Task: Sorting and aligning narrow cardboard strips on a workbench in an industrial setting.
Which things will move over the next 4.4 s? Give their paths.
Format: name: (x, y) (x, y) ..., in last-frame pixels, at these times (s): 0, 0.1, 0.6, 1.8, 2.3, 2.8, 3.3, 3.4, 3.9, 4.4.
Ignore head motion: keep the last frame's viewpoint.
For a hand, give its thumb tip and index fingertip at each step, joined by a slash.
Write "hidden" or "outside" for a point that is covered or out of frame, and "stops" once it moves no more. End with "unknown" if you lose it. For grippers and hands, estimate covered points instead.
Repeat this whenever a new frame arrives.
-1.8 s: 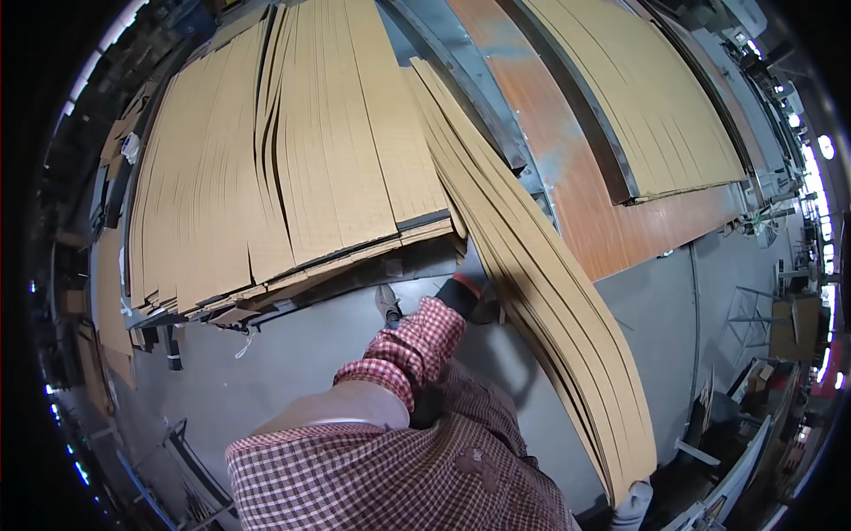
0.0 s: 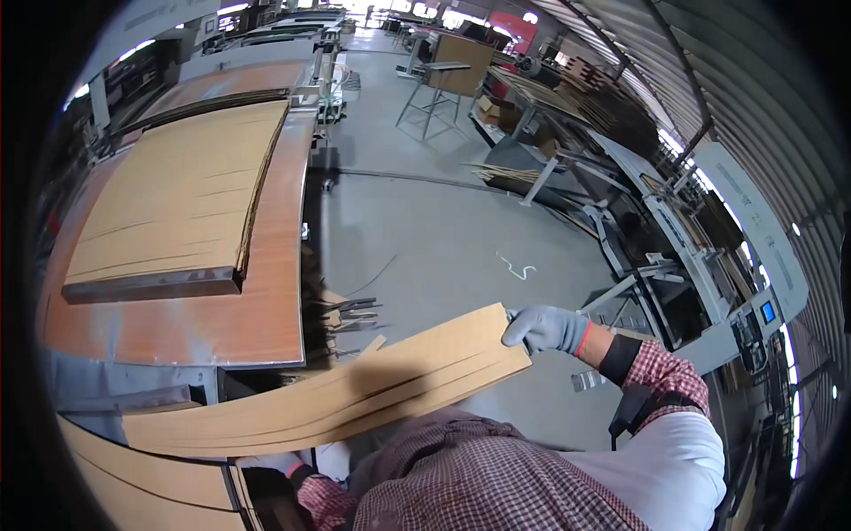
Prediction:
bundle of narrow cardboard strips: (326, 405) (312, 423) (270, 431) (272, 429) (264, 432) (258, 438) (264, 443) (260, 438) (203, 445) (135, 432)
long dark metal bar: (100, 402) (100, 402) (100, 402) (109, 407) (109, 405) (109, 411) (118, 415) stops
left hand: (238, 461)/(236, 426) (246, 449)/(239, 430) (246, 457)/(248, 418) (215, 390)/(213, 389) (203, 381)/(203, 383) (219, 398)/(202, 383) (273, 468)/(265, 427) (266, 458)/(262, 416) (260, 475)/(255, 433) (316, 514)/(317, 496)
right hand: (508, 345)/(474, 335) (501, 352)/(479, 349) (488, 370)/(459, 355) (468, 397)/(460, 394) (447, 391)/(442, 395) (411, 413)/(411, 416) (472, 387)/(472, 387) (481, 381)/(482, 381) (360, 430)/(357, 428) (249, 449)/(245, 443)

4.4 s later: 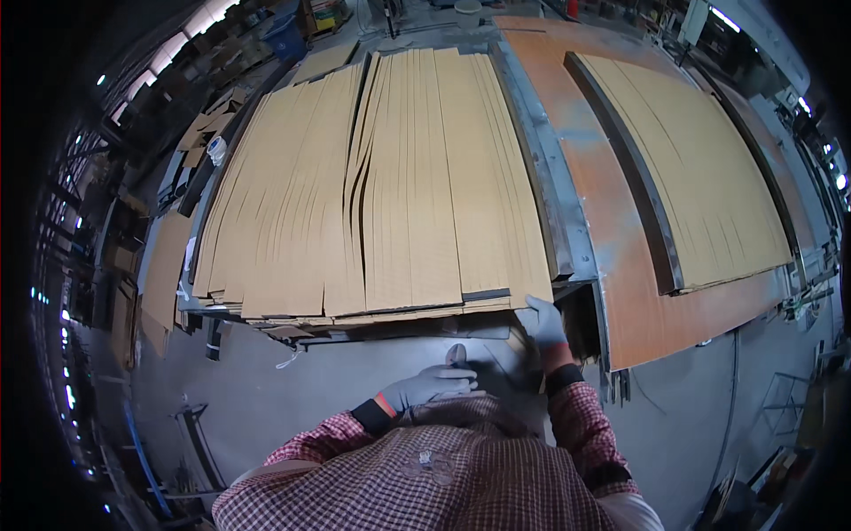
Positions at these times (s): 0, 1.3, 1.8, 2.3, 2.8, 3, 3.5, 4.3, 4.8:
bundle of narrow cardboard strips: (508, 173) (502, 155) (521, 161) (517, 229) stops
bundle of narrow cardboard strips: (468, 173) (468, 173) (468, 173) (468, 173) (469, 216) stops
long dark metal bar: (535, 159) (524, 129) (549, 141) (551, 230) stops
left hand: (462, 377)/(476, 377) (537, 241)/(540, 216) (542, 242)/(543, 232) (408, 239)/(423, 223) (424, 240)/(452, 236) (418, 240)/(445, 236) stops
right hand: (520, 311)/(523, 304) (537, 206)/(550, 173) (551, 204)/(558, 192) (506, 309)/(505, 301) (444, 301)/(455, 295) (436, 302)/(450, 289) (435, 298)/(450, 281) (426, 302)/(444, 280) (429, 303)/(450, 281)

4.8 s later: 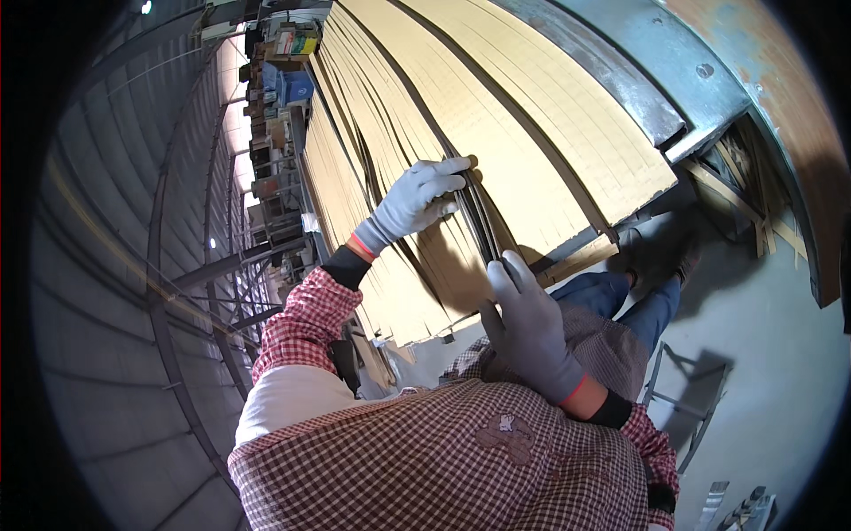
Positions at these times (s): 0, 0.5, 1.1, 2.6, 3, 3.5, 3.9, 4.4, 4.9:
bundle of narrow cardboard strips: (499, 130) (498, 130) (450, 121) (354, 171) (339, 159) (324, 143) (319, 149) (318, 185) (352, 156)
long dark metal bar: (614, 64) (614, 64) (614, 64) (614, 64) (614, 64) (614, 64) (614, 64) (614, 64) outside
left hand: (456, 206)/(463, 184) (458, 207)/(461, 185) (466, 206)/(475, 174) (426, 215)/(431, 206) (414, 185)/(451, 153) (495, 113)/(523, 78) (474, 139)/(510, 112) (366, 194)/(406, 135) (371, 196)/(411, 139)
right hand: (490, 303)/(498, 262) (486, 306)/(501, 261) (499, 268)/(531, 233) (497, 292)/(511, 256) (452, 293)/(451, 264) (373, 304)/(365, 278) (370, 289)/(382, 273) (410, 308)/(428, 292) (664, 99)/(651, 28)

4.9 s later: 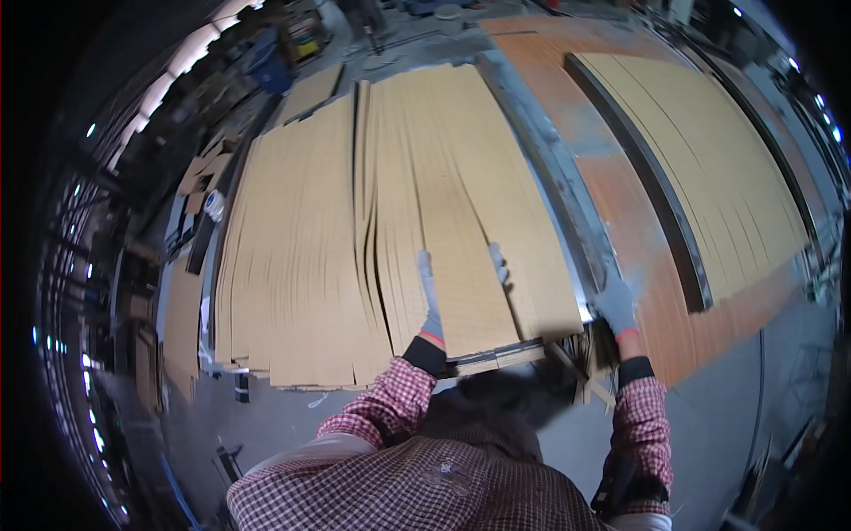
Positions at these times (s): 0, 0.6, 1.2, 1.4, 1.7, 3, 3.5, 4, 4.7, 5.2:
bundle of narrow cardboard strips: (508, 186) (508, 186) (511, 183) (506, 185) (513, 193) (480, 188) stops
bundle of narrow cardboard strips: (451, 219) (454, 218) (449, 200) (445, 197) (450, 203) (476, 220) (473, 185) (512, 243) (590, 284) (577, 235)
long dark metal bar: (552, 173) (545, 158) (562, 158) stops
left hand: (426, 250)/(492, 243) (440, 261)/(503, 249) (441, 291)/(488, 279) (441, 287)/(487, 283) (437, 288)/(490, 281) (460, 258)/(503, 244) (444, 183)/(466, 169) (442, 166)/(482, 146) (497, 134)/(545, 120) (501, 139)/(538, 131)
right hand: (591, 294)/(605, 261) (577, 261)/(584, 244) (514, 182)/(521, 165) (513, 174)/(519, 157) (524, 180)/(532, 161) (525, 340)/(519, 322) (566, 338)/(562, 305) (630, 447)/(637, 410) (648, 530)/(653, 515) (687, 519)/(699, 487)

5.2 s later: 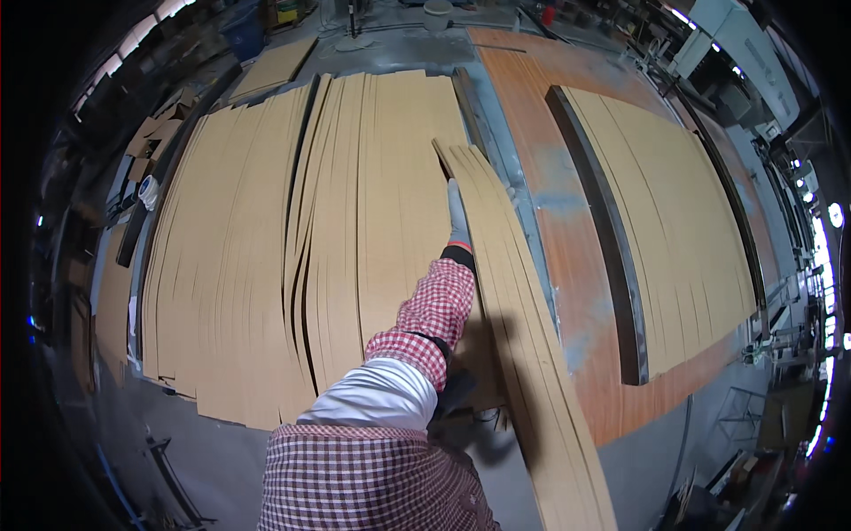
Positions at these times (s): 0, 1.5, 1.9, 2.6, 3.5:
bundle of narrow cardboard strips: (519, 319) (542, 347) (525, 419) (503, 379) (505, 387)
left hand: (453, 179)/(496, 174) (451, 205)/(466, 189) (485, 415)/(512, 423) (483, 394)/(523, 394) (491, 404)/(529, 403)
right hand: outside outside/(721, 476) outside/(611, 502) (540, 521)/(539, 488) (532, 517)/(533, 493)

